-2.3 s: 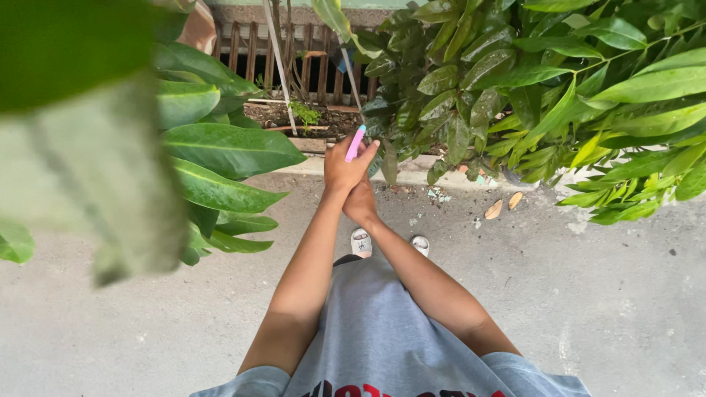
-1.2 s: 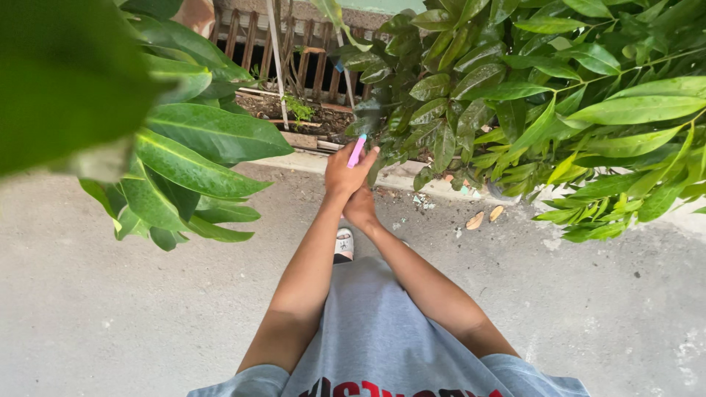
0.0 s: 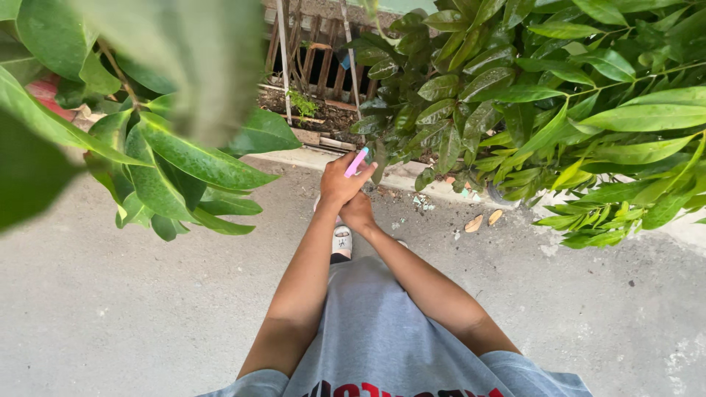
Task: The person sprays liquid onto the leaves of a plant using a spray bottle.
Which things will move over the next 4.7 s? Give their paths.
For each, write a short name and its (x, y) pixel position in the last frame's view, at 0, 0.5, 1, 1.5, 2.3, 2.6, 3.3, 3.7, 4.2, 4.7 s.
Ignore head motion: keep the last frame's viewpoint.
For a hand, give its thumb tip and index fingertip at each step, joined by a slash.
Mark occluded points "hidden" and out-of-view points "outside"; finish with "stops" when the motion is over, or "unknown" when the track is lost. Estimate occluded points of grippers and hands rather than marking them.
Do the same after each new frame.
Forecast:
white spray bottle with pink trigger head: (351, 172) (345, 171) (314, 208) (371, 197) (411, 226) (430, 229) (452, 240) (457, 240) (460, 246) (467, 250)
left hand: (374, 166)/(362, 169) (368, 168)/(352, 174) (373, 177)/(358, 161) (392, 191)/(379, 192) (437, 216)/(423, 218) (458, 219)/(443, 222) (477, 229)/(460, 232) (481, 230)/(464, 234) (485, 232)/(468, 233) (491, 256)/(457, 210)
right hand: (331, 199)/(335, 192) (326, 198)/(331, 195) (328, 204)/(336, 202) (348, 218)/(356, 214) (397, 247)/(399, 236) (419, 247)/(422, 230) (438, 267)/(438, 253) (444, 266)/(444, 255) (447, 266)/(447, 248) (462, 244)/(470, 224)

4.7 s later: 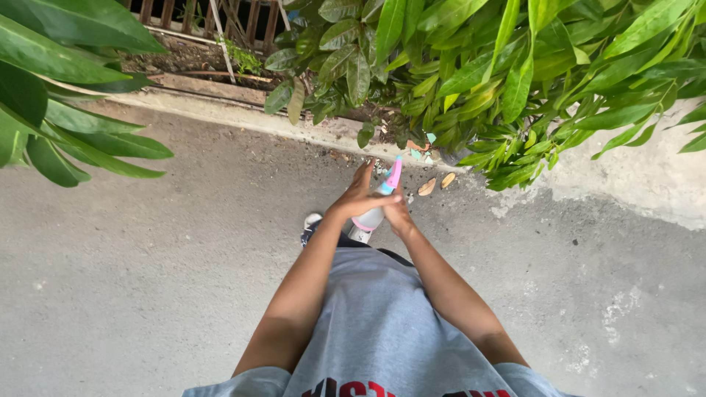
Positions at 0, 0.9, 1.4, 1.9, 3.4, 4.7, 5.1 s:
white spray bottle with pink trigger head: (379, 198) (382, 197) (391, 190) (391, 186) (381, 180) (392, 181) (402, 176)
left hand: (398, 200)/(370, 159) (381, 172)/(384, 169) (390, 172)/(387, 163) (390, 169)/(380, 155) (391, 162)/(377, 145) (404, 174)/(391, 156) (411, 176)/(402, 156)
right hand: (373, 191)/(386, 175) (391, 158)/(390, 169) (393, 153)/(393, 163) (390, 153)/(388, 160) (385, 151)/(385, 158) (398, 159)/(396, 167) (408, 158)/(402, 166)

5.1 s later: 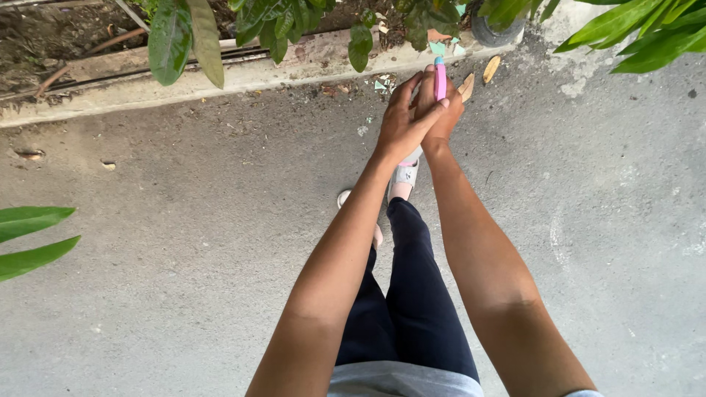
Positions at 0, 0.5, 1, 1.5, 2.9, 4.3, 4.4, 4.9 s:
white spray bottle with pink trigger head: (430, 105) (446, 109) (464, 138) (491, 199) outside outside outside outside
left hand: (446, 104)/(420, 70) (454, 118)/(433, 81) (470, 156)/(445, 99) (494, 228)/(471, 151) outside/(648, 206) outside outside outside
right hand: (433, 69)/(426, 85) (448, 77)/(440, 85) (469, 101)/(454, 116) (498, 164)/(481, 161) outside/(685, 253) outside outside outside

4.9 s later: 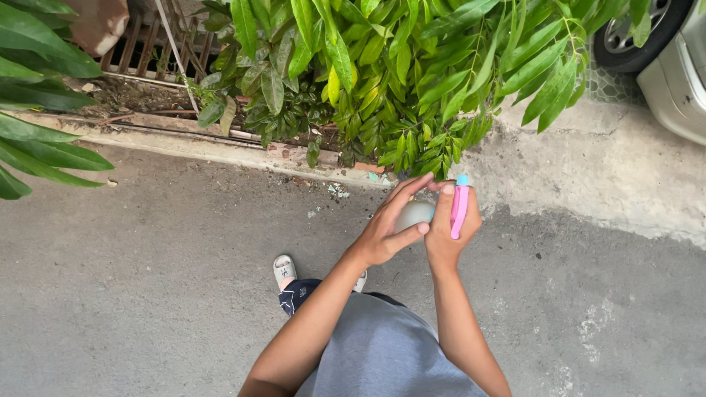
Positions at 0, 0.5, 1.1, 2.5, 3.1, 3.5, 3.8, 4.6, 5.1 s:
white spray bottle with pink trigger head: (435, 215) (403, 216) (341, 202) (298, 127) (322, 73) (318, 71) (306, 90) (263, 123) (250, 134)
left hand: (427, 230)/(428, 175) (396, 237)/(402, 181) (344, 186)/(342, 167) (317, 85)/(302, 94) (341, 27)/(317, 40) (336, 31)/(310, 37) (331, 40)/(306, 53) (284, 89)/(267, 106) (268, 104)/(255, 116)
right hand: (449, 187)/(439, 190) (375, 217)/(405, 178) (330, 240)/(347, 196) (283, 171)/(300, 131) (293, 132)/(308, 104) (287, 129)/(309, 98) (281, 133)/(296, 107) (247, 165)/(276, 121) (242, 178)/(263, 130)

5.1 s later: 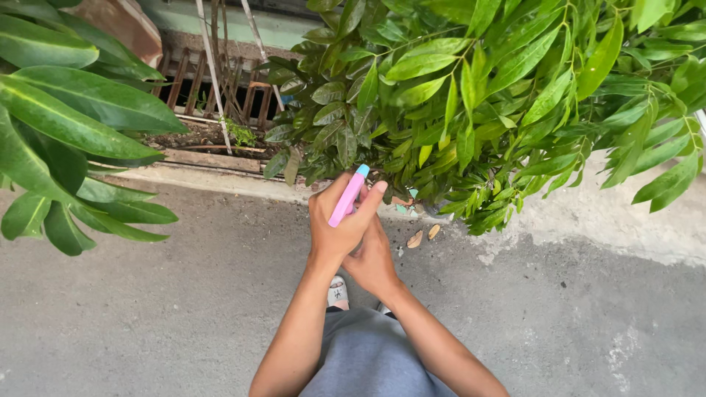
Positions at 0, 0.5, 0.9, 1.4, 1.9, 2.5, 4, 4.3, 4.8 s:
white spray bottle with pink trigger head: (351, 207) (347, 204) (361, 208) (405, 221) (446, 234) (478, 246) (543, 232) (515, 236) (479, 248)
left hand: (381, 185)/(364, 195) (377, 191)/(361, 193) (391, 198)/(375, 197) (440, 208)/(422, 210) (483, 217)/(465, 218) (513, 224)/(496, 236) (610, 224)/(575, 219) (555, 215)/(534, 227) (515, 225)/(498, 237)
right hand: (334, 246)/(356, 198) (332, 247)/(344, 209) (343, 249)/(355, 217) (379, 252)/(387, 224) (423, 263)/(432, 228) (456, 271)/(466, 230) (501, 266)/(502, 233) (490, 272)/(494, 232) (465, 280)/(469, 230)

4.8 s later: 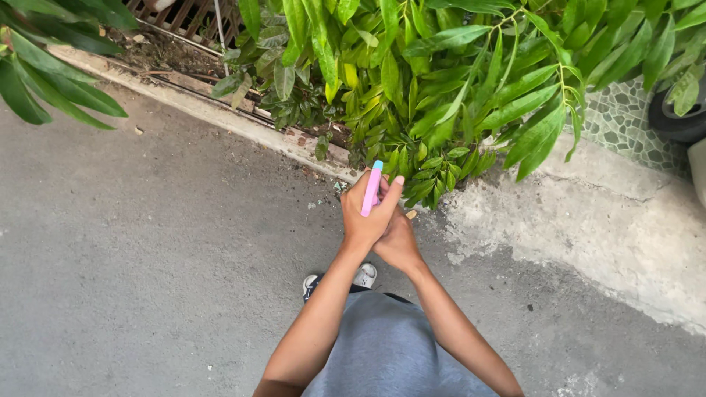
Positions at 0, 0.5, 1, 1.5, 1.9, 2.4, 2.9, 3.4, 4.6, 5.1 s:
white spray bottle with pink trigger head: (373, 201) (369, 205) (373, 233) (399, 262) (412, 278) (443, 275) (481, 264) (497, 264) (563, 269) (582, 273)
left hand: (400, 179)/(387, 190) (397, 200)/(381, 197) (390, 267)/(372, 205) (394, 299)/(392, 240) (404, 309)/(394, 243) (438, 306)/(425, 242) (484, 298)/(461, 236) (506, 293)/(474, 231) (555, 302)/(547, 238) (570, 307)/(565, 240)
right hand: (359, 232)/(377, 188) (352, 243)/(360, 203) (365, 235)/(375, 203) (409, 232)/(402, 230) (422, 248)/(420, 240) (452, 245)/(449, 241) (479, 233)/(478, 241) (498, 230)/(492, 239) (585, 233)/(569, 241) (610, 244)/(590, 242)

